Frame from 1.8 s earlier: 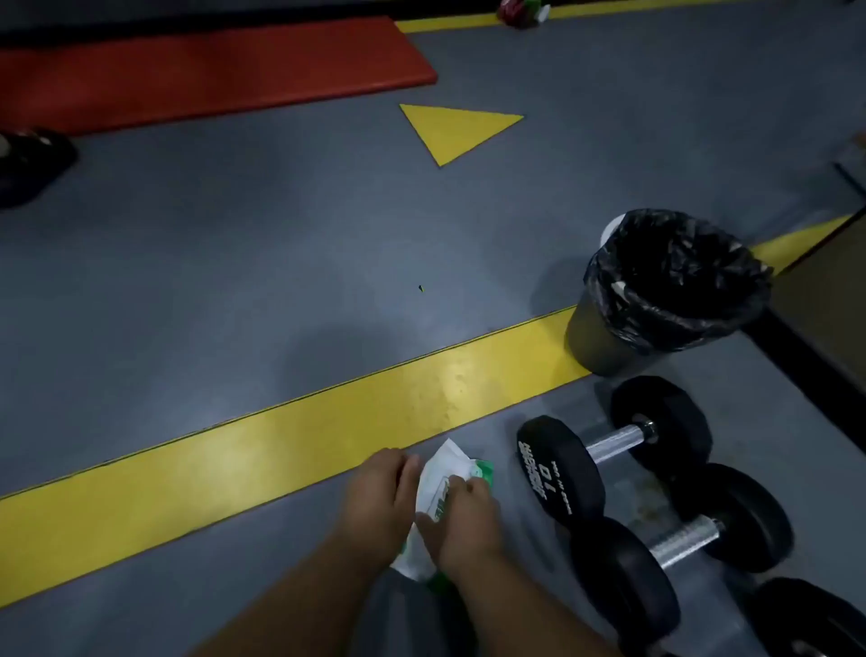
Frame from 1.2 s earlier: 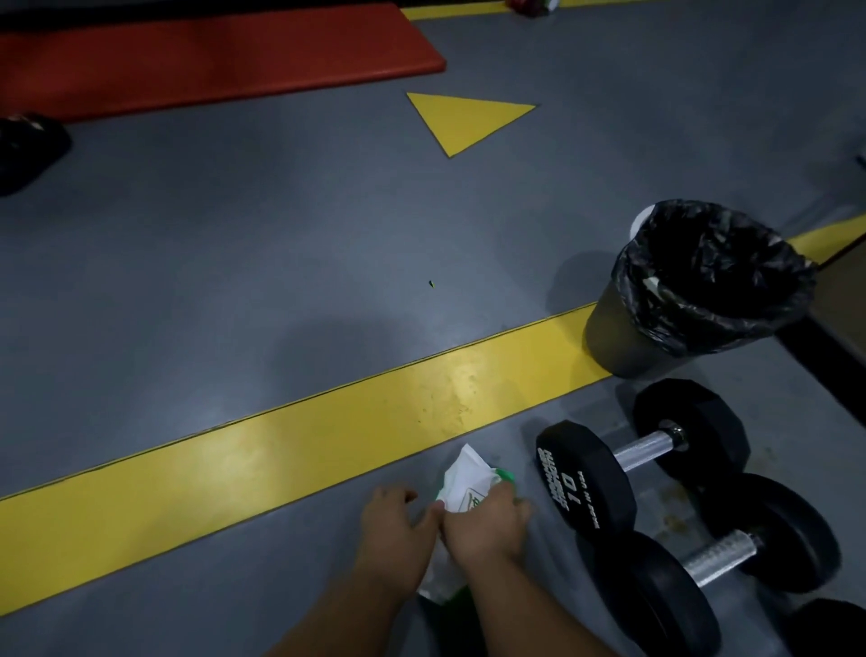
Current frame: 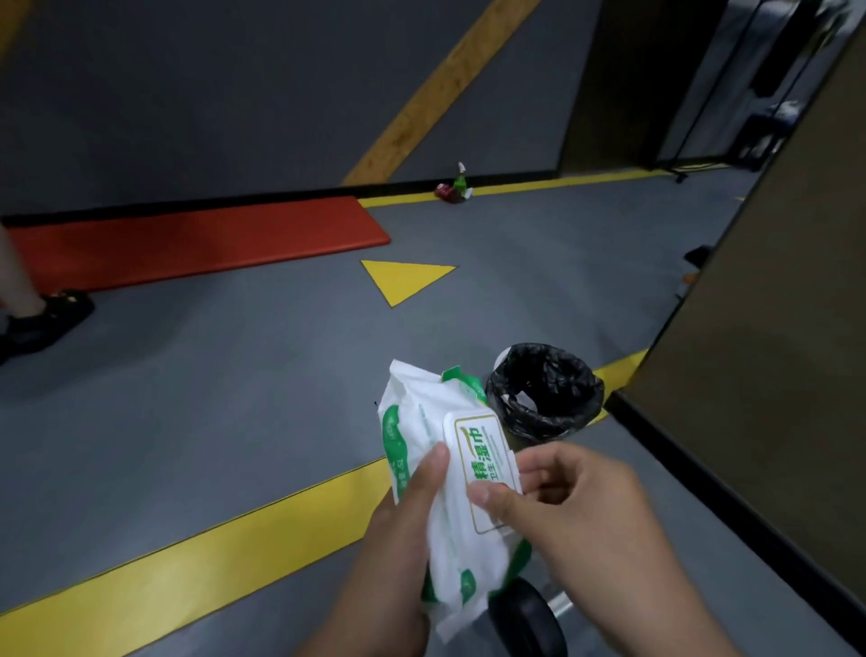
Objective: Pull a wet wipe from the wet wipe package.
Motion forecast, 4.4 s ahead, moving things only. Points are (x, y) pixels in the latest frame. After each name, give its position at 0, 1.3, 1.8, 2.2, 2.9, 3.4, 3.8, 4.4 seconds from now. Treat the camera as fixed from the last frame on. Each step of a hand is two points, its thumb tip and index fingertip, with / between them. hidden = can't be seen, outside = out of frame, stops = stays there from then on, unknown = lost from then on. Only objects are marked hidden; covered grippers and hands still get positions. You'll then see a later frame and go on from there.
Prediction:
white and green wet wipe package: (449, 490) (436, 448) (455, 442) (407, 395) (435, 447) (434, 494) (437, 499) (452, 522)
white wet wipe: hidden hidden hidden hidden hidden hidden (462, 486) (480, 494)
left hand: (455, 461)/(480, 455) (405, 443)/(481, 422) (502, 524)/(469, 421) (432, 460)/(367, 343) (426, 458)/(403, 394) (427, 498)/(414, 429) (435, 477)/(440, 466) (431, 483)/(433, 471)
right hand: (469, 500)/(501, 480) (451, 460)/(440, 438) (491, 452)/(472, 428) (479, 440)/(465, 430) (457, 448)/(454, 448) (455, 492)/(459, 508) (458, 492)/(476, 500) (508, 492)/(503, 498)

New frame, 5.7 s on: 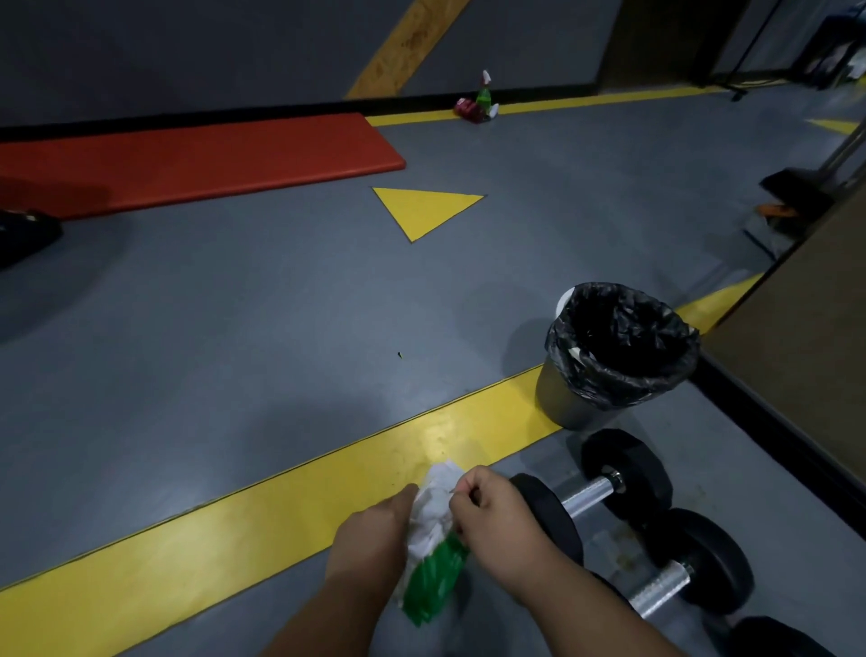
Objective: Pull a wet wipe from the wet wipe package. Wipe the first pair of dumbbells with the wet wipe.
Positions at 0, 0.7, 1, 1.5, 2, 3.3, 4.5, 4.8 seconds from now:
white and green wet wipe package: (429, 555) (372, 535) (369, 530) (369, 531) (373, 535) (377, 525) (381, 514) (381, 514)
white wet wipe: (436, 490) (474, 475) (488, 489) (526, 500) (532, 509) (519, 506) outside outside
left hand: (405, 532)/(418, 492) (364, 634)/(378, 547) (359, 637)/(373, 558) (366, 631)/(372, 565) (368, 581)/(372, 568) (411, 584)/(385, 564) outside outside
right hand: (455, 498)/(459, 510) (514, 465)/(513, 472) (533, 479)/(531, 487) (569, 491)/(570, 486) (575, 496)/(571, 487) (562, 493)/(549, 482) outside outside

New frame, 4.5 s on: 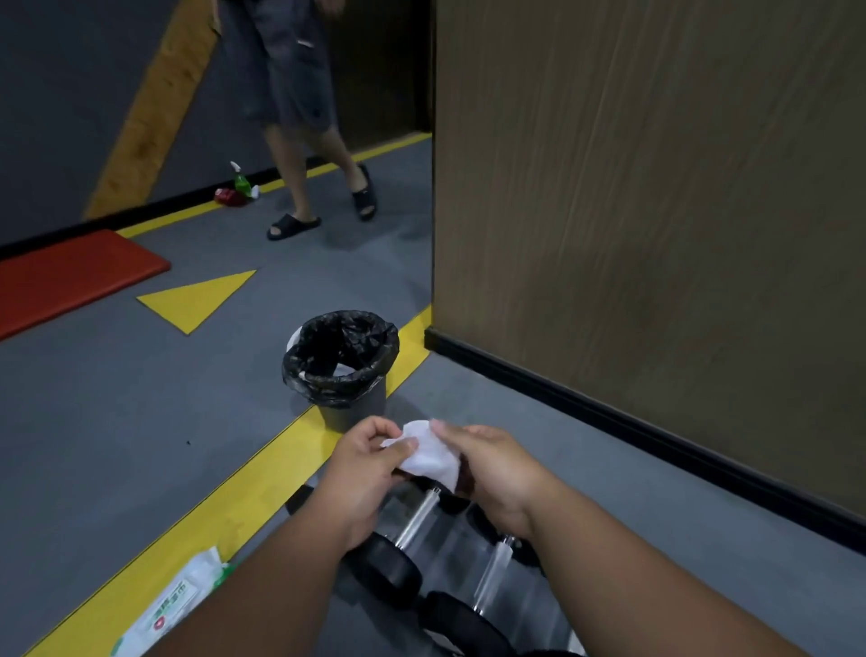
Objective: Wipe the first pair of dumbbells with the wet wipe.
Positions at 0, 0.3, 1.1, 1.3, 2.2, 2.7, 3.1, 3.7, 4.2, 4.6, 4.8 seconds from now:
white wet wipe: (426, 452) (441, 427) (425, 457) (402, 472) (376, 466) (366, 467) (357, 478) (383, 478) (361, 466) (359, 460) (355, 472)
small black dumbbell with chrome handle: (332, 485) (332, 485) (332, 485) (332, 485) (362, 474) (358, 480) stops
left hand: (415, 445)/(402, 443) (427, 418)/(429, 408) (410, 423)/(408, 442) (381, 439)/(380, 453) (354, 486)/(344, 489) (359, 479)/(341, 495) (353, 478)/(338, 496) (352, 493)/(344, 493) (355, 477)/(342, 489) (356, 475)/(342, 485) (343, 471)/(336, 483)
right hand: (429, 428)/(422, 444) (447, 434)/(464, 430) (446, 426)/(455, 423) (404, 445)/(407, 446) (370, 453)/(368, 459) (364, 453)/(363, 470) (352, 477)/(346, 481) (385, 472)/(387, 474) (368, 499)/(363, 476) (371, 477)/(363, 463) (357, 506)/(344, 482)

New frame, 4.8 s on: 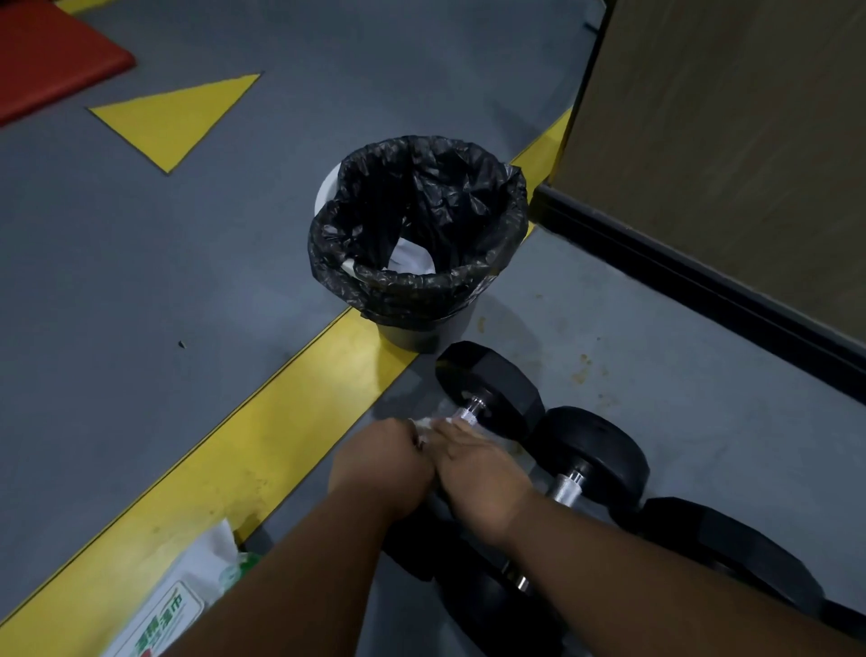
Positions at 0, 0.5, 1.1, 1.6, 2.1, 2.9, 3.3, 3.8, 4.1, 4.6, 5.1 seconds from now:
white wet wipe: (436, 429) (442, 418) (444, 411) (446, 413) (415, 433) (431, 392) (427, 389) (415, 400) (419, 400) stops
small black dumbbell with chrome handle: (441, 448) (439, 451) (431, 458) (431, 458) (429, 439) (426, 436) (424, 432) (420, 445) (417, 446) (413, 449) (409, 447)
left hand: (421, 438)/(410, 457) (400, 426)/(410, 434) (391, 420)/(409, 416) (394, 422)/(413, 419) (386, 417)/(408, 422) (417, 446)/(415, 439) (432, 429)/(427, 416) (416, 463)/(411, 453) (437, 517)/(424, 471) (422, 574)/(413, 505) (414, 575)/(403, 532)
right hand: (442, 486)/(418, 443) (451, 459)/(433, 419) (457, 448)/(436, 407) (467, 445)/(439, 403) (439, 475)/(410, 449) (445, 437)/(423, 394) (439, 441)/(429, 423) (446, 430)/(412, 407) (448, 427)/(413, 392) (457, 455)/(422, 420) (449, 442)/(420, 410)

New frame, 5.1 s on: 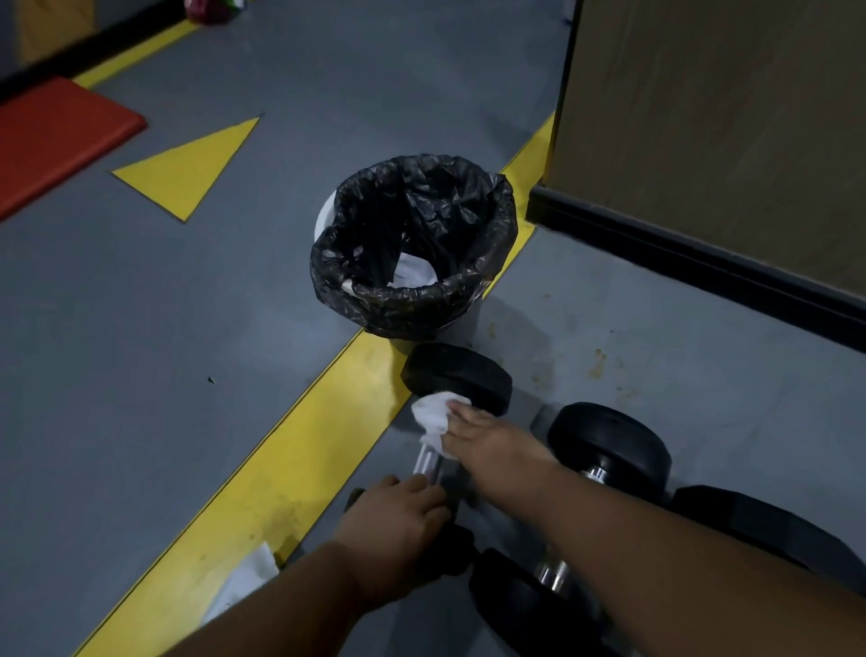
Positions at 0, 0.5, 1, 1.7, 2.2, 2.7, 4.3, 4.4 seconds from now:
white wet wipe: (437, 417) (414, 412) (406, 420) (380, 418) (401, 417) (406, 444) hidden (427, 433)
small black dumbbell with chrome handle: (430, 459) (403, 454) (391, 450) (393, 455) (398, 451) (417, 451) hidden (423, 447)
left hand: (447, 584)/(432, 542) (399, 582)/(407, 546) (424, 585)/(421, 525) (442, 547)/(436, 504) (443, 552)/(439, 516) (467, 499)/(471, 482) unknown
right hand: (469, 450)/(438, 422) (438, 441)/(401, 421) (442, 447)/(405, 424) (377, 409)/(389, 437) (397, 401)/(418, 403) (409, 433)/(406, 441) unknown

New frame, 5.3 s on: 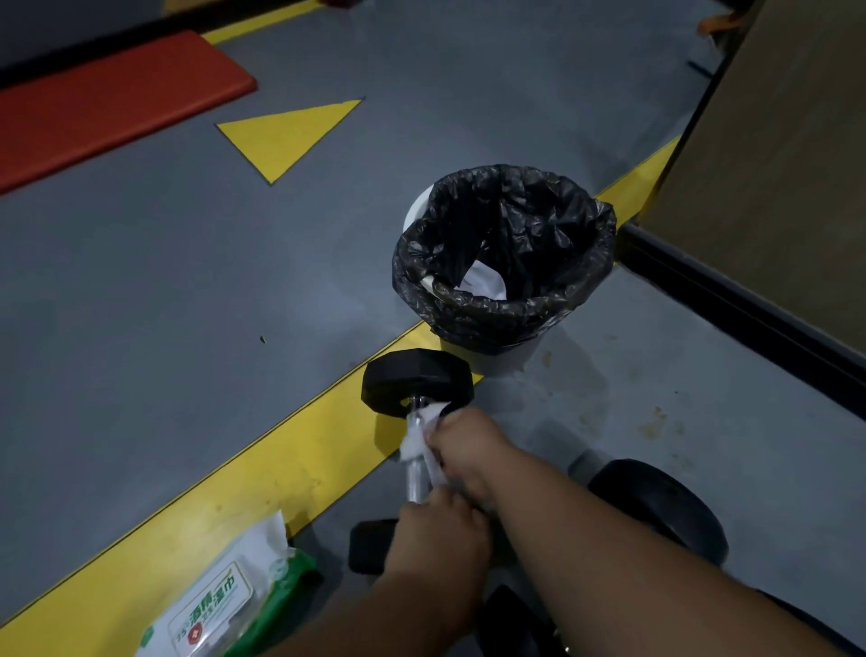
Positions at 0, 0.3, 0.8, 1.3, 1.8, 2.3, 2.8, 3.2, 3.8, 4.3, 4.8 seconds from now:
white wet wipe: (422, 436) (415, 462) (398, 435) (404, 450) (419, 454) (417, 446) (401, 450) (394, 449) (364, 429) (419, 453) (333, 451)
small black dumbbell with chrome handle: (417, 463) (419, 465) (394, 465) (400, 471) (415, 476) (403, 472) (387, 467) (383, 468) (368, 465) (384, 465) (351, 470)
left hand: (477, 552)/(473, 501) (457, 552)/(473, 510) (442, 574)/(430, 535) (430, 583)/(435, 534) (444, 580)/(445, 544) (432, 595)/(422, 568) (390, 594)/(397, 544) (409, 594)/(405, 572) (420, 588)/(425, 522) (422, 532)/(432, 488) (382, 595)/(382, 541)
right hand: (428, 438)/(428, 440) (417, 445)/(410, 446) (396, 422)/(400, 432) (384, 446)/(401, 435) (422, 433)/(410, 449) (422, 435)/(416, 436) (392, 436)/(389, 443) (388, 435)/(384, 439) (357, 429)/(377, 433) (404, 468)/(408, 469) (337, 426)/(343, 441)

